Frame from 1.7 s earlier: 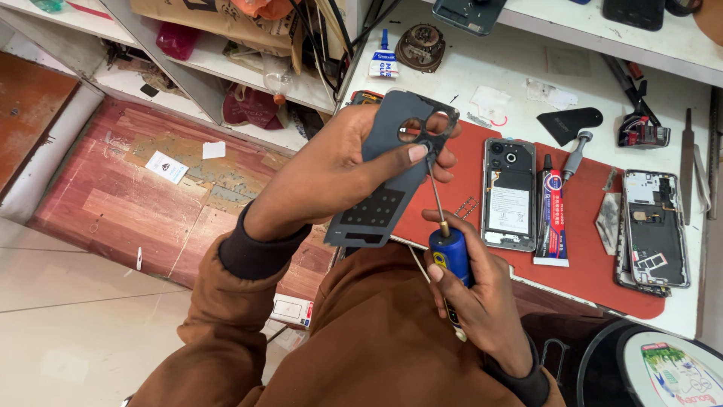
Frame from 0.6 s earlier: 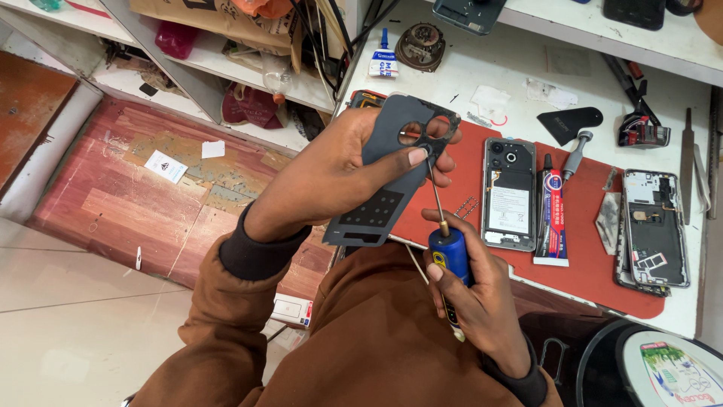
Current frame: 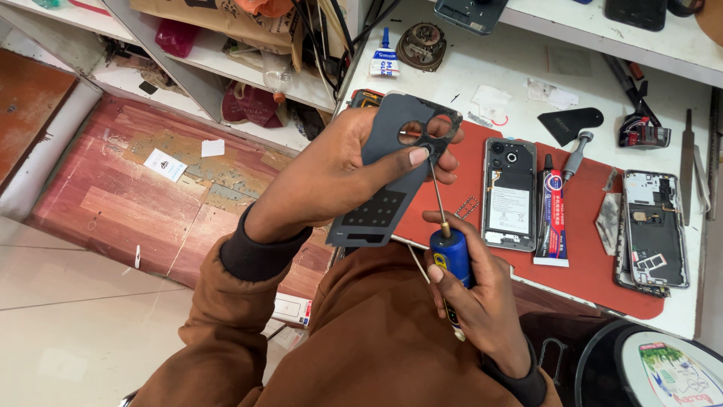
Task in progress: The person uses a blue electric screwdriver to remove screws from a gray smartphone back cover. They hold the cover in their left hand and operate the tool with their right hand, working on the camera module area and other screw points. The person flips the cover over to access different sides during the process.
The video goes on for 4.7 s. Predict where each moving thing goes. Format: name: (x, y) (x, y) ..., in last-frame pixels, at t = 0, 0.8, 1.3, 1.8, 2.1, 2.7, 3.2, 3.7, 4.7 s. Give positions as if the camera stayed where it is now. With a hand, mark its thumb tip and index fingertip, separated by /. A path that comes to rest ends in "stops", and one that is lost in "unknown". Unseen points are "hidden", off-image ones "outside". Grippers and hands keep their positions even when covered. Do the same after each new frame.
gray smartphone back cover: (392, 174) (399, 173) (400, 172) (398, 173) (401, 172) (398, 173) (396, 177) (384, 181) (361, 184)
left hand: (424, 155)/(444, 132) (432, 153)/(454, 127) (430, 151)/(452, 125) (430, 155)/(453, 128) (432, 155)/(454, 127) (427, 154)/(450, 126) (424, 154)/(448, 128) (413, 158)/(442, 131) (406, 163)/(427, 156)

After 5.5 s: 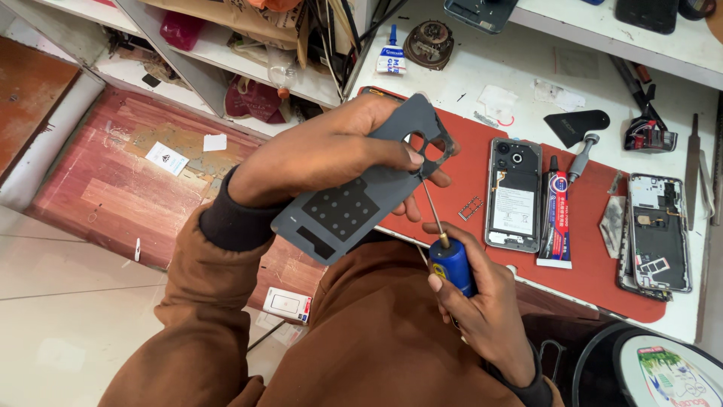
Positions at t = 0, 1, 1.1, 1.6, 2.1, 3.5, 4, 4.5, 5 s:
gray smartphone back cover: (366, 183) (380, 188) (382, 188) (384, 178) (368, 147) (419, 220) (415, 226) (430, 224) (426, 223)
blue electric screwdriver: (452, 271) (452, 268) (454, 267) (453, 267) (464, 204) (477, 148) stops
left hand: (412, 161)/(444, 154) (423, 167)/(443, 171) (425, 166)/(441, 173) (423, 152)/(447, 136) (384, 96)/(391, 49) (452, 159)/(460, 226) (453, 164)/(480, 208) (454, 166)/(458, 237) (446, 157)/(475, 202)
right hand: (430, 276)/(430, 229) (431, 267)/(436, 224) (432, 266)/(436, 223) (431, 268)/(438, 224) (453, 189)/(498, 142) (471, 204)/(479, 184) (485, 213)/(500, 202) (475, 208)/(484, 188) (491, 194)/(493, 176)

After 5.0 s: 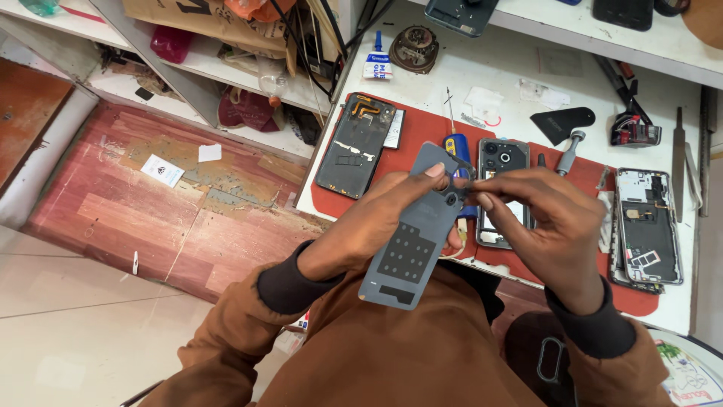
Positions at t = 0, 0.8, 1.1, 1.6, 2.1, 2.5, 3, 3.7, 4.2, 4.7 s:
gray smartphone back cover: (418, 226) (423, 225) (423, 225) (424, 224) (426, 229) (424, 226) (422, 231) (423, 228) (404, 242) (423, 242)
left hand: (433, 161)/(465, 204) (445, 172)/(454, 229) (444, 174)/(457, 233) (442, 170)/(449, 237) (448, 179)/(447, 229) (445, 182)/(445, 237) (440, 178)/(452, 241) (441, 183)/(443, 228) (429, 194)/(440, 245) (445, 199)/(483, 187)
right hand: (481, 196)/(481, 178) (462, 207)/(472, 192) (469, 207)/(481, 192) (470, 203)/(478, 193) (461, 198)/(469, 186) (467, 203)/(478, 192) (465, 208)/(477, 192) (459, 194)/(469, 184) (555, 154)/(573, 154) (524, 214)/(528, 194)

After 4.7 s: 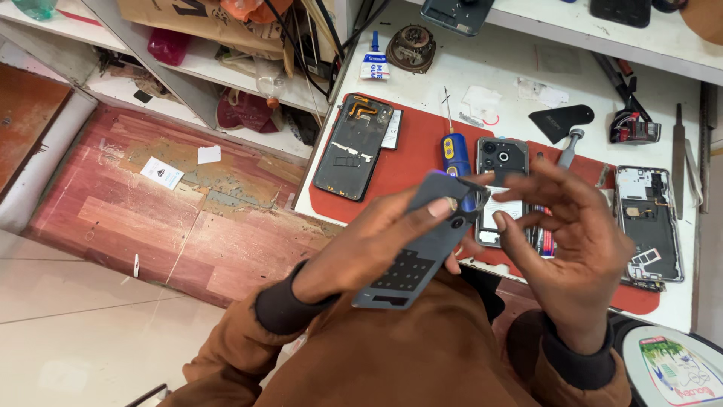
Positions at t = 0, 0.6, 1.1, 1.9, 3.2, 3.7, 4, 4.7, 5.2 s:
gray smartphone back cover: (420, 243) (456, 227) (464, 236) (382, 227) (410, 203) (414, 208) (419, 211) (432, 203) (446, 192)
blue electric screwdriver: (456, 161) (456, 161) (456, 161) (454, 157) (431, 280) (437, 278) (439, 277) (446, 273) (440, 277)
left hand: (441, 200)/(479, 187) (459, 243)/(459, 241) (467, 259)/(455, 256) (369, 165)/(431, 141) (388, 151)/(479, 133) (432, 170)/(473, 133) (425, 160)/(474, 145) (393, 146)/(487, 148) (420, 151)/(480, 162)
right hand: (521, 213)/(524, 193) (476, 208)/(477, 204) (482, 212)/(475, 212) (433, 157)/(470, 150) (430, 275)/(409, 249) (439, 270)/(418, 242) (440, 272)/(422, 243) (435, 271)/(429, 240) (437, 273)/(429, 244)

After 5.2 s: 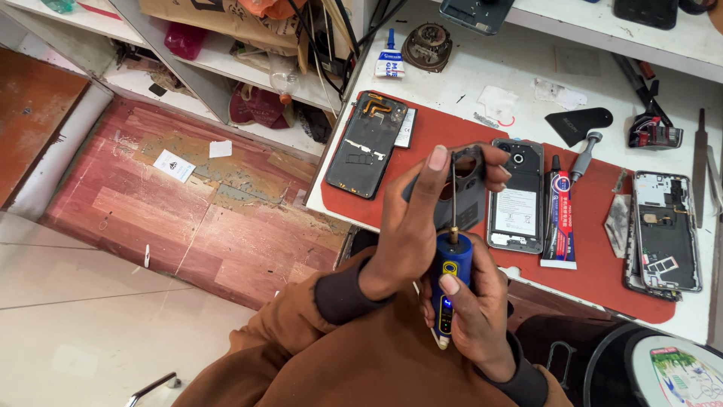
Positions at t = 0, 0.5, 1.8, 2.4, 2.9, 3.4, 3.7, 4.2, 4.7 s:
gray smartphone back cover: (458, 192) (458, 190) (477, 202) (441, 212) (452, 196) (476, 207) (483, 221) (431, 245) (456, 229)
blue electric screwdriver: (450, 278) (448, 281) (454, 290) (480, 291) (463, 287) (454, 290) (453, 290) (464, 297) (474, 294)
left hand: (432, 150)/(494, 162) (434, 171)/(482, 165) (367, 162)/(446, 142) (441, 235)/(477, 162) (467, 211)/(482, 166) (419, 211)/(473, 158) (387, 168)/(466, 152) (376, 175)/(451, 132) (396, 193)/(458, 139)
right hand: (447, 274)/(439, 244) (444, 272)/(438, 243) (450, 291)/(436, 263) (470, 294)/(461, 255) (452, 285)/(444, 252) (447, 290)/(438, 254) (445, 290)/(433, 257) (458, 285)/(451, 236) (472, 281)/(457, 250)

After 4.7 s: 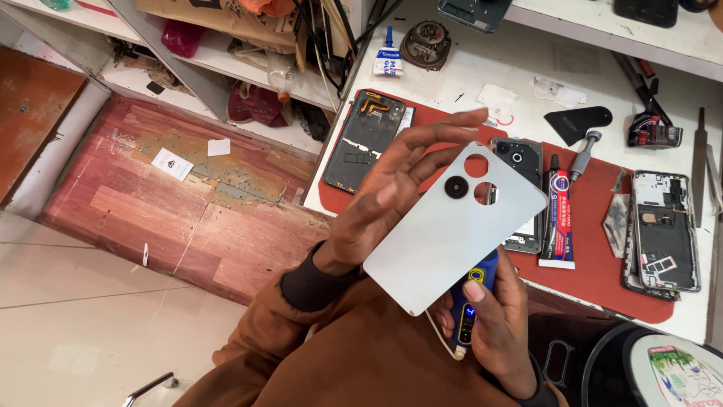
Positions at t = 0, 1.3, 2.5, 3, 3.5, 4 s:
gray smartphone back cover: (455, 228) (416, 338) (419, 222) (411, 225) (422, 228) (431, 222)
blue electric screwdriver: (472, 294) (463, 280) (482, 275) (468, 277) (469, 277) (469, 271)
left hand: (395, 193)/(458, 138) (403, 223)/(407, 183) (470, 175)/(499, 110) (466, 179)/(490, 119) (465, 169)/(495, 129) (467, 173)/(483, 114)
right hand: (470, 281)/(456, 250) (442, 283)/(447, 238) (473, 276)/(462, 237) (458, 274)/(453, 233) (462, 275)/(459, 233) (454, 268)/(466, 225)

